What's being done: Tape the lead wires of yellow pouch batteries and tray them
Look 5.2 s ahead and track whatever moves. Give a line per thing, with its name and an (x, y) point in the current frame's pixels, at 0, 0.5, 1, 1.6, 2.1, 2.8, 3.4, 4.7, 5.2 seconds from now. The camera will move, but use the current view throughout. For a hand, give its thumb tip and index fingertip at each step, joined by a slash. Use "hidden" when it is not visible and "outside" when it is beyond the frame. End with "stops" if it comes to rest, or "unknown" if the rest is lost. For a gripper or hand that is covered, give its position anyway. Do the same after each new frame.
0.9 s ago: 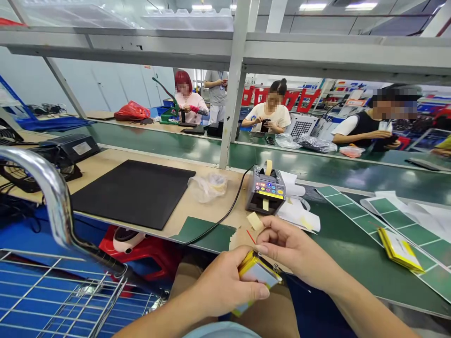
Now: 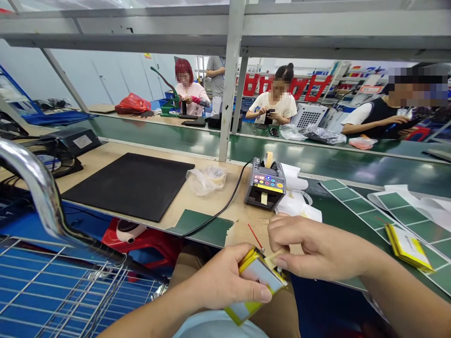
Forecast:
yellow pouch battery with lead wires: (256, 284) (256, 289) (257, 266) (256, 253) (252, 251) (255, 245) (248, 248) (255, 255) (253, 253)
strip of beige tape: (273, 259) (268, 257) (261, 256) (257, 244) (252, 247) (253, 239) (254, 238) (254, 259) (255, 250)
left hand: (272, 302)/(265, 273) (272, 311)/(264, 281) (265, 284)/(263, 264) (263, 267)/(260, 247) (263, 263)/(262, 248) (264, 258)/(260, 241) (255, 253)/(258, 243) (257, 252)/(261, 246) (262, 258)/(264, 246)
right hand: (275, 258)/(295, 263) (270, 259)/(286, 265) (271, 246)/(266, 217) (272, 248)/(265, 229) (257, 250)/(256, 249) (274, 253)/(268, 251) (264, 249)/(257, 245) (269, 259)/(259, 261) (271, 254)/(258, 251)

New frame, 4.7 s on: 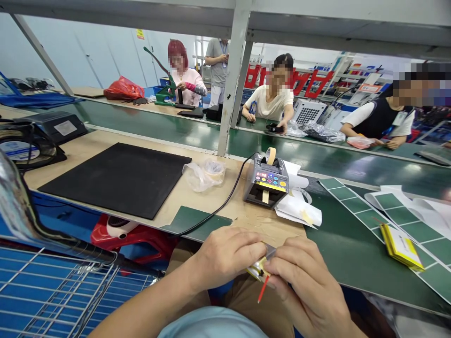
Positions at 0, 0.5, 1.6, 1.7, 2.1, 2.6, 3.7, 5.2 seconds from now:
yellow pouch battery with lead wires: (261, 264) (258, 260) (250, 250) (246, 248) (232, 251) (240, 265) (248, 251) (251, 257)
strip of beige tape: (259, 269) (260, 257) (246, 246) (243, 242) (229, 231) (243, 246) (244, 243) (249, 252)
strip of beige tape: (266, 196) (266, 196) (266, 196) (266, 196) (266, 198) (273, 266) (268, 242) (264, 256)
left hand: (262, 259)/(266, 252) (266, 265)/(268, 251) (257, 265)/(254, 247) (253, 263)/(250, 246) (243, 256)/(237, 241) (249, 278)/(247, 262) (258, 265)/(254, 247) (261, 274)/(256, 254)
right hand: (278, 270)/(267, 272) (280, 263)/(265, 261) (305, 240)/(296, 225) (302, 220)/(296, 213) (267, 194)/(263, 202) (280, 262)/(295, 268) (278, 251)/(267, 235) (285, 263)/(272, 253)

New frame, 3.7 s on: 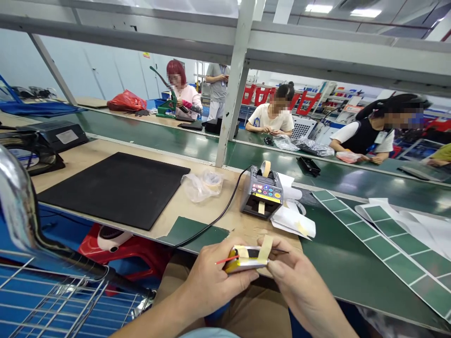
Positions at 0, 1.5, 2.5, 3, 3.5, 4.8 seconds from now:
yellow pouch battery with lead wires: (246, 260) (249, 266) (260, 289) (261, 279) (253, 273) (266, 276)
strip of beige tape: (242, 253) (247, 261) (257, 294) (257, 274) (252, 262) (255, 274)
strip of beige tape: (265, 249) (261, 262) (276, 280) (278, 279) (271, 270) (283, 274)
left hand: (256, 274)/(251, 256) (258, 283)/(254, 263) (263, 292)/(266, 278) (268, 296)/(264, 273) (263, 292)/(257, 274) (272, 291)/(271, 266)
right hand: (274, 258)/(264, 244) (281, 271)/(269, 260) (280, 288)/(277, 289) (281, 281)/(276, 280) (287, 283)/(270, 270) (290, 266)/(274, 261)

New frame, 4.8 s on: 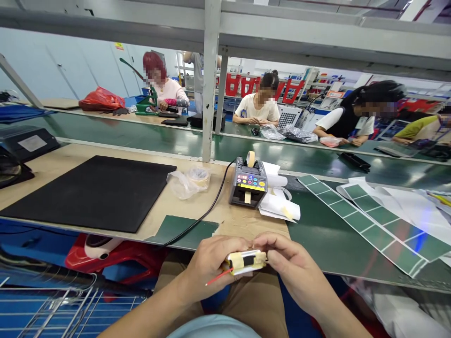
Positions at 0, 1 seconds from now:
strip of beige tape: (237, 262) (228, 252)
strip of beige tape: (260, 258) (252, 262)
left hand: (252, 275)/(251, 252) (251, 278)/(242, 255)
right hand: (268, 249)/(255, 247) (258, 249)/(251, 254)

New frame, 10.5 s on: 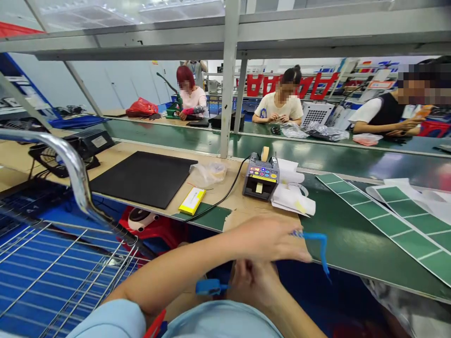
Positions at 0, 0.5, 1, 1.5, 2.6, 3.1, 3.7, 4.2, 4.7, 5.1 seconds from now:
yellow pouch battery with lead wires: (192, 200) (192, 200) (192, 200) (192, 200) (192, 200) (192, 200) (192, 200) (197, 194) (202, 220) (229, 251)
strip of beige tape: (259, 188) (259, 188) (259, 188) (259, 188) (259, 188) (259, 188) (259, 188) (258, 187) (265, 203) (245, 216)
blue anti-static wrist strap: (210, 286) (247, 267) (265, 246) (266, 244) (273, 238) (258, 229) (302, 274) (271, 232) (300, 251) (299, 228)
left hand: (305, 257)/(303, 238) (224, 260)/(231, 254) (256, 258)/(262, 255) (255, 245)/(261, 245) (261, 261)/(258, 258) (261, 247)/(262, 254) (283, 275)/(287, 249) (203, 196)/(197, 192) (207, 202)/(207, 204) (243, 251)/(243, 236)
right hand: (247, 245)/(248, 274) (288, 204)/(299, 226) (299, 205)/(313, 225) (311, 201)/(321, 220) (269, 227)/(266, 189) (209, 208)/(210, 199) (293, 192)/(286, 191) (257, 186)/(255, 193) (270, 200)/(270, 214) (244, 212)/(259, 215)

